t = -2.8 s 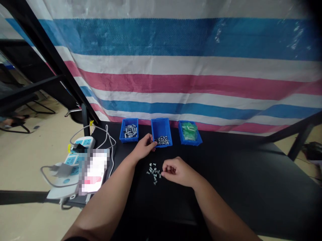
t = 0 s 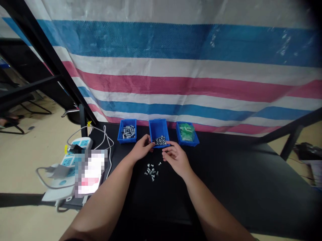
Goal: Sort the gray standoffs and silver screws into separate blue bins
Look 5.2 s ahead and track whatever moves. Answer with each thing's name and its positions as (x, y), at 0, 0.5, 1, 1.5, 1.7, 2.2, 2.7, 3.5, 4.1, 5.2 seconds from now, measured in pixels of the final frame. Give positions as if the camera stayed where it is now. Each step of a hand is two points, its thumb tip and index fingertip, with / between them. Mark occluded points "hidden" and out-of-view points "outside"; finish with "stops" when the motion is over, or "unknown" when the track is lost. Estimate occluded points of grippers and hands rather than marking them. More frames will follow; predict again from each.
right hand: (164, 153)/(165, 145) (163, 168)/(162, 168) (161, 162)/(161, 160) (162, 175)/(161, 175) (164, 158)/(162, 151) (156, 167)/(152, 163) (155, 169)/(149, 167) (157, 171)/(155, 166) (154, 181)/(154, 183) (158, 168)/(156, 168)

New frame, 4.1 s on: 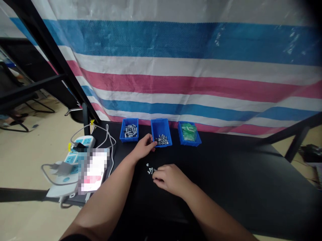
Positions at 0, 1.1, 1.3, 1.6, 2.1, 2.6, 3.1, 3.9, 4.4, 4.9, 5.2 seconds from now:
right hand: (156, 180)/(156, 182) (160, 167)/(158, 167) (165, 152)/(164, 144) (165, 172)/(165, 167) (166, 156)/(166, 147) (161, 171)/(158, 170) (161, 160)/(160, 147) (160, 164)/(157, 154) (162, 176)/(162, 177) (163, 157)/(162, 148) (156, 170)/(152, 167)

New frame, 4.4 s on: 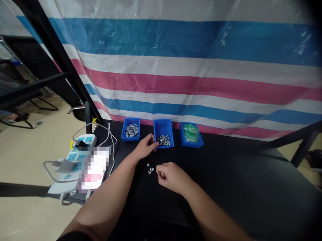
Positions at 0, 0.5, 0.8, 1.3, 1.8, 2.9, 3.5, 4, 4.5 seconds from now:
single silver screw: (148, 165) (148, 165) (148, 165) (148, 165) (148, 165) (148, 165) (148, 165) (148, 165) (151, 176)
right hand: (163, 177)/(163, 178) (164, 158)/(163, 149) (157, 171)/(153, 168) (165, 158)/(164, 152) (156, 177)/(153, 175) (170, 167)/(168, 168) (157, 172)/(156, 169) (161, 158)/(160, 148) (155, 179)/(152, 180)

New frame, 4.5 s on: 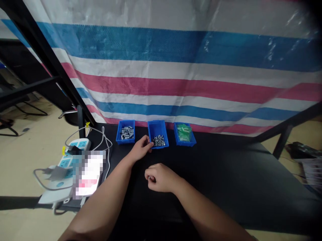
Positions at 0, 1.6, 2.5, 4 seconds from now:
blue plastic bin: (126, 132) (127, 132) (141, 153) (149, 158)
bunch of gray standoffs: (127, 133) (129, 133) (143, 159) hidden
left hand: (154, 143)/(149, 143) (121, 134)/(115, 130) (135, 158)/(131, 159) (149, 168)/(148, 166)

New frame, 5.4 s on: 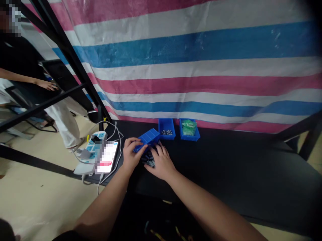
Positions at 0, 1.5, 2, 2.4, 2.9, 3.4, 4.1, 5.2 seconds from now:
blue plastic bin: (147, 141) (140, 127) stops
blue plastic bin: (167, 129) (167, 129) (167, 130) (167, 133) (165, 134) (158, 137) (158, 138) (165, 126)
bunch of silver screws: (167, 133) (167, 133) (167, 133) (168, 138) (167, 140) (161, 143) (160, 154) (160, 154)
left hand: (146, 146)/(143, 145) (132, 125)/(131, 126) (158, 177)/(152, 151) (164, 172)/(155, 145) (165, 167)/(157, 144) stops
right hand: (147, 166)/(149, 147) (147, 164)/(149, 149) (169, 143)/(171, 136) (172, 145)/(173, 143) (171, 146)/(174, 148) (167, 151)/(166, 151) (167, 153)/(164, 154) (177, 133)/(174, 132)

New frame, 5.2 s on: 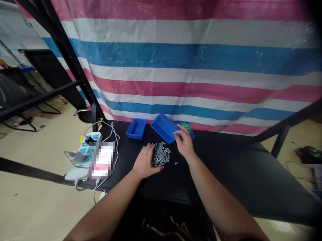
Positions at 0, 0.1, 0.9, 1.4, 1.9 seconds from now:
left hand: (162, 168)/(156, 145) (162, 169)/(155, 145) (161, 165)/(157, 146) (150, 149)/(149, 139) (147, 140)/(150, 133)
right hand: (175, 134)/(173, 133) (173, 128)/(169, 128) (168, 126)/(164, 125) (167, 132)/(168, 133) (172, 143)/(170, 136)

